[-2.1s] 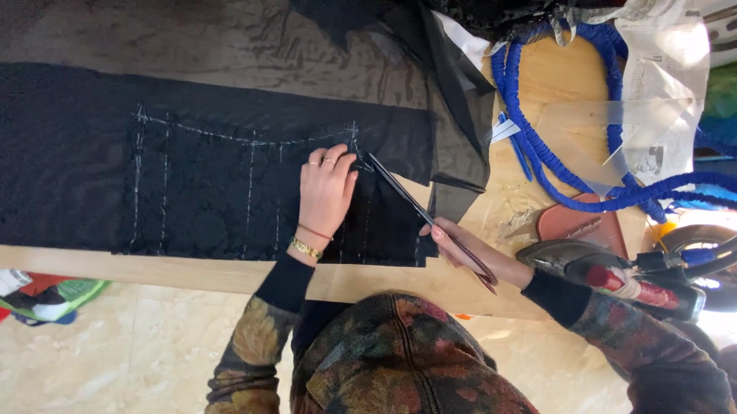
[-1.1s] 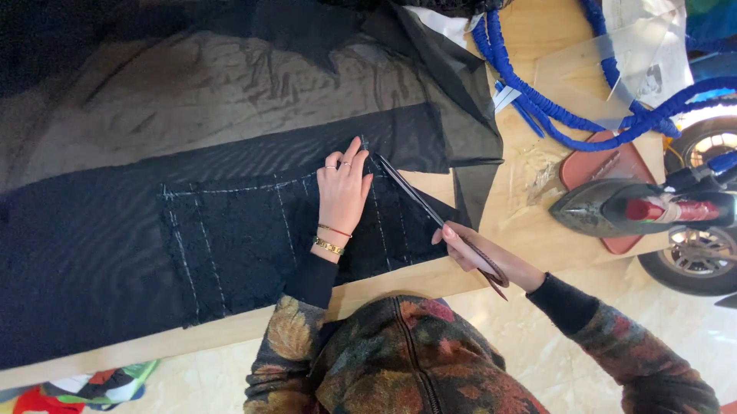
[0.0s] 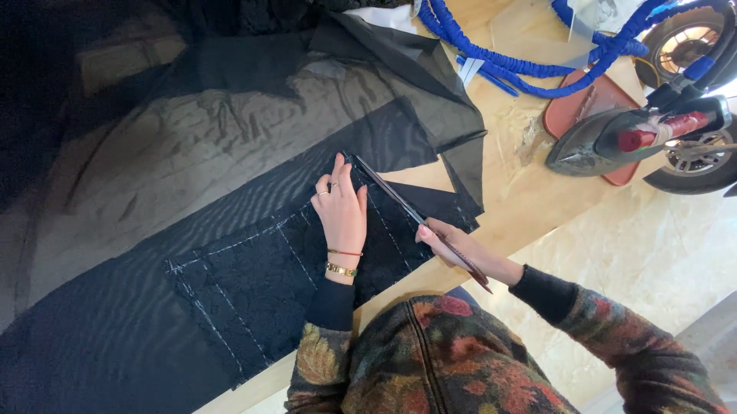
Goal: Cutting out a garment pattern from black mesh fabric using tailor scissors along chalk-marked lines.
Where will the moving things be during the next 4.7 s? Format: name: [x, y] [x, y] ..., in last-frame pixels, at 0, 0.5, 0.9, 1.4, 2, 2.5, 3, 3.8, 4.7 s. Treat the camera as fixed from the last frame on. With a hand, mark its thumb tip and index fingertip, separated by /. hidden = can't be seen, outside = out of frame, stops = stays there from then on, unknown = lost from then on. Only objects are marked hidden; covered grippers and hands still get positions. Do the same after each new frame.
tailor scissors: [421, 222] [412, 219] [407, 219] [407, 221] [404, 217] [420, 207] [447, 159] [418, 95] [406, 90]
left hand: [361, 189]/[349, 168] [361, 189]/[348, 168] [360, 189]/[348, 169] [360, 188]/[349, 169] [361, 189]/[349, 169] [360, 188]/[349, 168] [385, 189]/[357, 167] [392, 175]/[369, 161] [394, 174]/[366, 158]
right hand: [416, 227]/[427, 243] [410, 225]/[417, 240] [407, 229]/[415, 245] [403, 230]/[412, 247] [402, 229]/[404, 236] [427, 212]/[416, 227] [443, 145]/[469, 186] [435, 84]/[440, 101] [422, 91]/[403, 84]

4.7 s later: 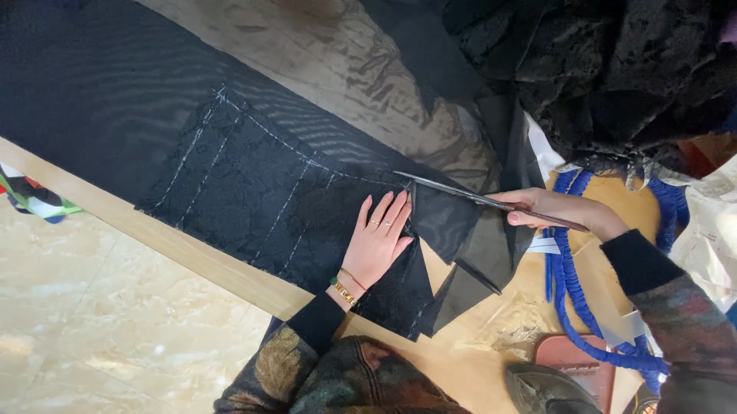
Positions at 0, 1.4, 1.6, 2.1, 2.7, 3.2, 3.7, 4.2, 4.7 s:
tailor scissors: [489, 202] [510, 221] [506, 220] [482, 200] [467, 194] [471, 187] [473, 191] stops
left hand: [413, 236]/[411, 203] [410, 236]/[407, 205] [410, 237]/[407, 205] [410, 237]/[408, 205] [407, 313]/[413, 303] [291, 303]/[290, 286] [274, 291]/[267, 272] [278, 275]/[262, 258] [279, 273]/[263, 259]
right hand: [499, 217]/[491, 197] [539, 238]/[504, 227] [547, 235]/[501, 225] [510, 207]/[472, 199] [495, 206]/[461, 189] [506, 196]/[481, 182] [505, 199]/[478, 190] [499, 201]/[466, 190] [498, 193]/[464, 201]

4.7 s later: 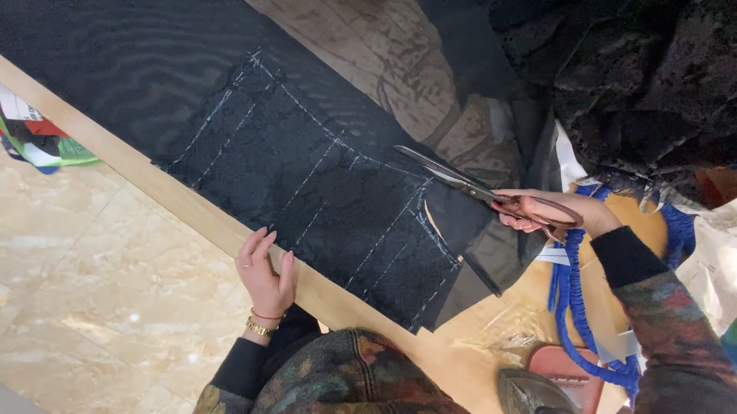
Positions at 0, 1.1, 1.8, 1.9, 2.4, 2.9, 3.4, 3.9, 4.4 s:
tailor scissors: [487, 195] [482, 190] [458, 185] [455, 186] [435, 182] [417, 178] [397, 174] [373, 162] [352, 148]
left hand: [289, 250]/[275, 233] [290, 252]/[276, 235] [289, 252]/[277, 235] [289, 252]/[277, 236] [290, 252]/[278, 235] [287, 251]/[275, 234] [239, 219]/[227, 199] [224, 204]/[214, 184] [223, 204]/[215, 182]
right hand: [520, 197]/[480, 203] [505, 206]/[471, 186] [466, 197]/[452, 187] [463, 192]/[447, 194] [439, 191]/[447, 207] [421, 187]/[435, 202] [399, 176]/[410, 200] [373, 166]/[387, 192] [350, 152]/[365, 180]

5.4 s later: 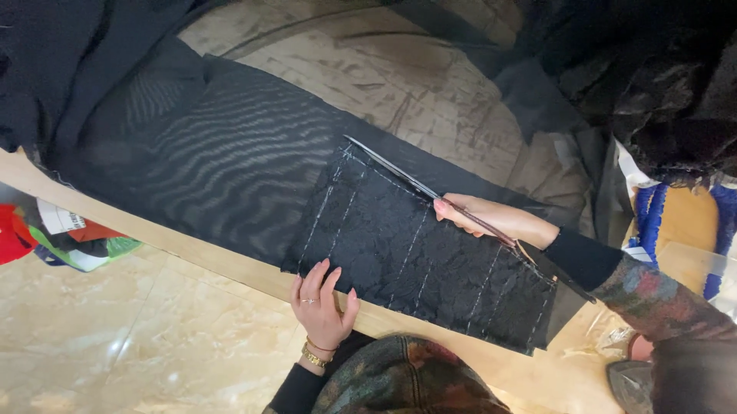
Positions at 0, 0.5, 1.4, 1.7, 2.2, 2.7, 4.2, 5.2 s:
tailor scissors: [433, 195] [426, 193] [457, 333] [408, 390] outside [227, 404] [214, 380] [212, 346]
black mesh fabric sheet: [311, 98] [311, 98] [311, 98] [311, 98] [311, 98] [311, 98] [276, 104] [275, 101]
left hand: [351, 289]/[340, 271] [349, 290]/[340, 273] [291, 266]/[286, 247] [268, 260]/[261, 237] [262, 263]/[260, 241] [242, 268]/[248, 254] [249, 272]/[252, 258] [243, 261]/[244, 262]
right hand: [435, 203]/[443, 224] [427, 197]/[440, 222] [486, 381]/[444, 331] outside/[398, 378] outside/[326, 407] outside/[228, 370] outside/[216, 355] [207, 372]/[203, 331]

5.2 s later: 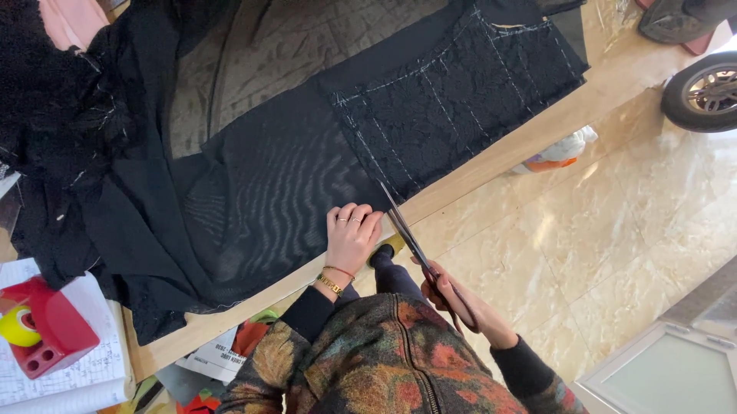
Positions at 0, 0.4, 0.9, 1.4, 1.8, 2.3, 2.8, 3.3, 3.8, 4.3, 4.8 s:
tailor scissors: [425, 263] [420, 256] [410, 238] [402, 221] [393, 204] [386, 192] [378, 179] [374, 177] [388, 192] [472, 197] [614, 65]
black mesh fabric sheet: [259, 138] [260, 136] [259, 129] [256, 126] [256, 124] [256, 123] [255, 125] [253, 126] [255, 122] [252, 120] [315, 71]
left hand: [378, 215]/[378, 216] [376, 216]/[377, 218] [374, 217]/[376, 217] [372, 218]/[375, 218] [372, 221]/[375, 219] [373, 220]/[373, 220] [373, 221]/[373, 220] [370, 219]/[371, 219] [358, 210]/[360, 209] [266, 179]/[261, 171] [384, 113]/[375, 103]
right hand: [442, 270]/[408, 268] [433, 262]/[409, 273] [419, 238]/[403, 255] [408, 221]/[404, 243] [399, 206]/[397, 232] [386, 193]/[380, 208] [379, 178]/[375, 199] [376, 169]/[376, 199] [396, 186]/[392, 218] [486, 204]/[455, 208] [595, 86]/[603, 82]

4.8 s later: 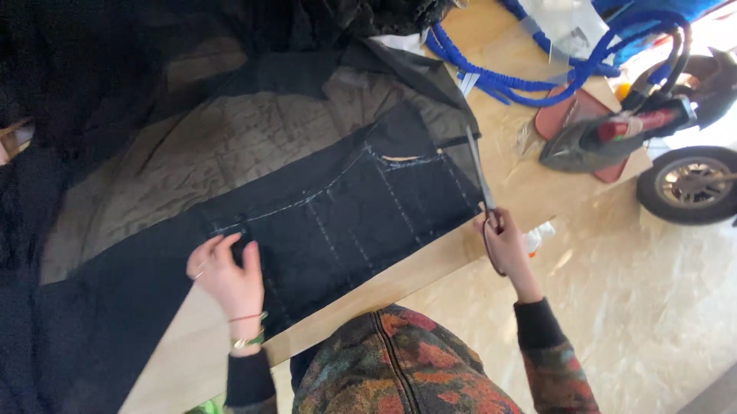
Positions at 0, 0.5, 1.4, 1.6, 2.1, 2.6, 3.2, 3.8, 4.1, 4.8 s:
tailor scissors: [488, 205] [505, 141] [497, 130] [497, 130] [497, 130] [497, 130] [499, 139] [524, 97] [466, 102] [422, 92]
black mesh fabric sheet: [167, 213] [196, 178] [178, 140] [135, 117] [115, 172] stops
left hand: [252, 244]/[237, 237] [304, 158]/[287, 142] [230, 101]/[233, 101] [73, 59]/[79, 58] [313, 177]/[312, 170] [354, 169]/[349, 163] [373, 162]/[367, 162] [368, 141]/[375, 149] [366, 143]/[372, 150] [373, 145]/[372, 147]
right hand: [477, 220]/[491, 213] [497, 165]/[515, 148] [369, 29]/[375, 30] [288, 5]/outside [396, 126]/[394, 114] [493, 182]/[506, 157] [510, 186]/[518, 163] [547, 129]/[549, 126] [490, 92]/[485, 117] [437, 72]/[448, 101]

